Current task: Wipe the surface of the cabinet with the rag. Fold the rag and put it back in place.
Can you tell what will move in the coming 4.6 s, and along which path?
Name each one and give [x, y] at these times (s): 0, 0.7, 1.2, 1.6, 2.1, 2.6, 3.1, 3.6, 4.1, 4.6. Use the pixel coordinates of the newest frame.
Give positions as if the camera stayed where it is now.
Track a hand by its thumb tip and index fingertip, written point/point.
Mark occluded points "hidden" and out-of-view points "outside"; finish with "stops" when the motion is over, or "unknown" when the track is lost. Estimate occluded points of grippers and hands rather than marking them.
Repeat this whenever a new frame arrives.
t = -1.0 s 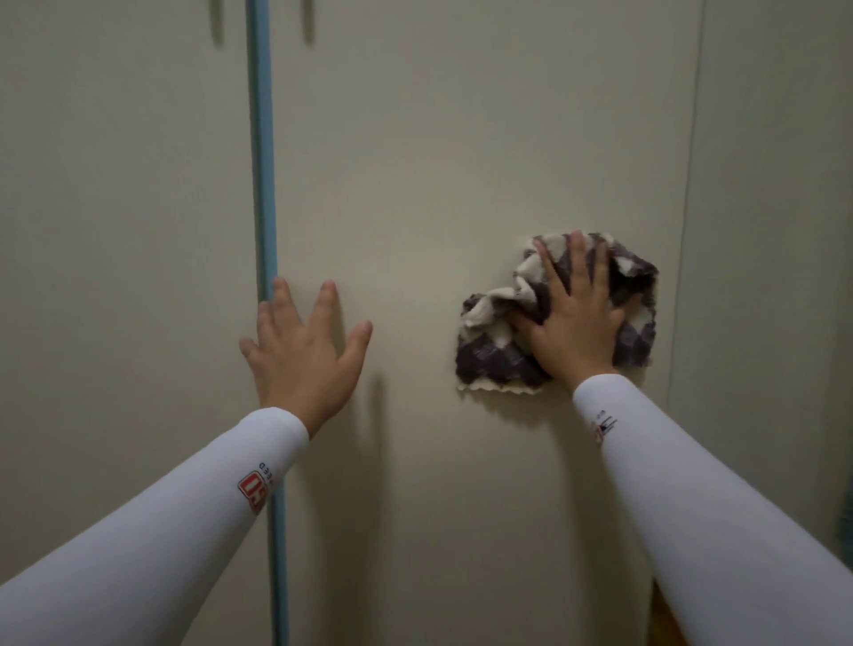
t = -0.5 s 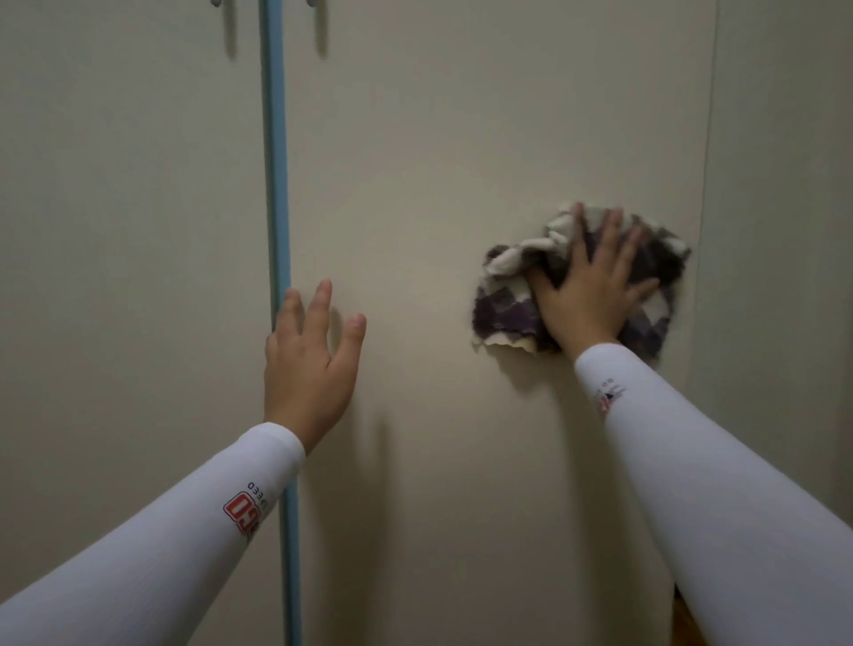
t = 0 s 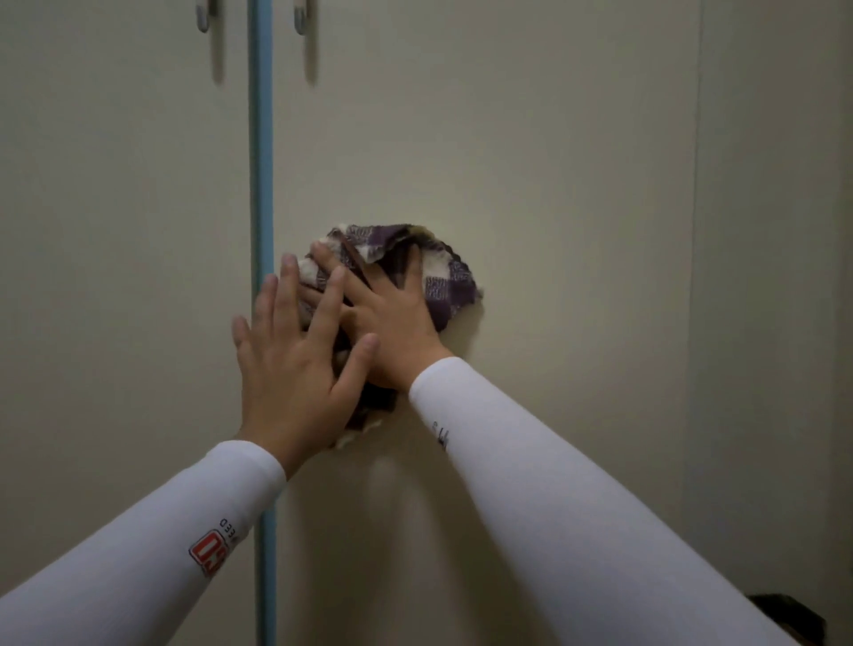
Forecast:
purple and white checkered rag: [380, 313] [624, 269] [635, 59] outside outside outside outside outside outside outside
left hand: [369, 332]/[333, 262] [434, 276]/[403, 243] outside/[557, 1] outside outside outside outside outside outside outside
right hand: [317, 337]/[291, 271] [586, 244]/[617, 212] [647, 26]/[651, 5] outside outside outside outside outside outside outside

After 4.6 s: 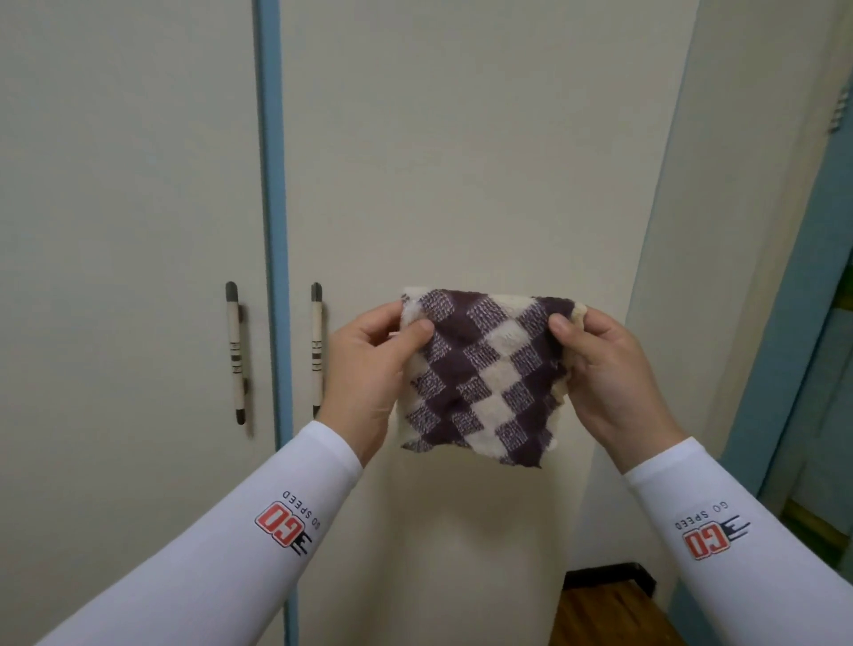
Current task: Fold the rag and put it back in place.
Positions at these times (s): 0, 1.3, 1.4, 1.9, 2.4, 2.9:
purple and white checkered rag: [486, 376] outside outside outside outside outside
left hand: [430, 327]/[437, 306] outside outside outside outside outside
right hand: [544, 320]/[536, 311] outside outside outside outside outside

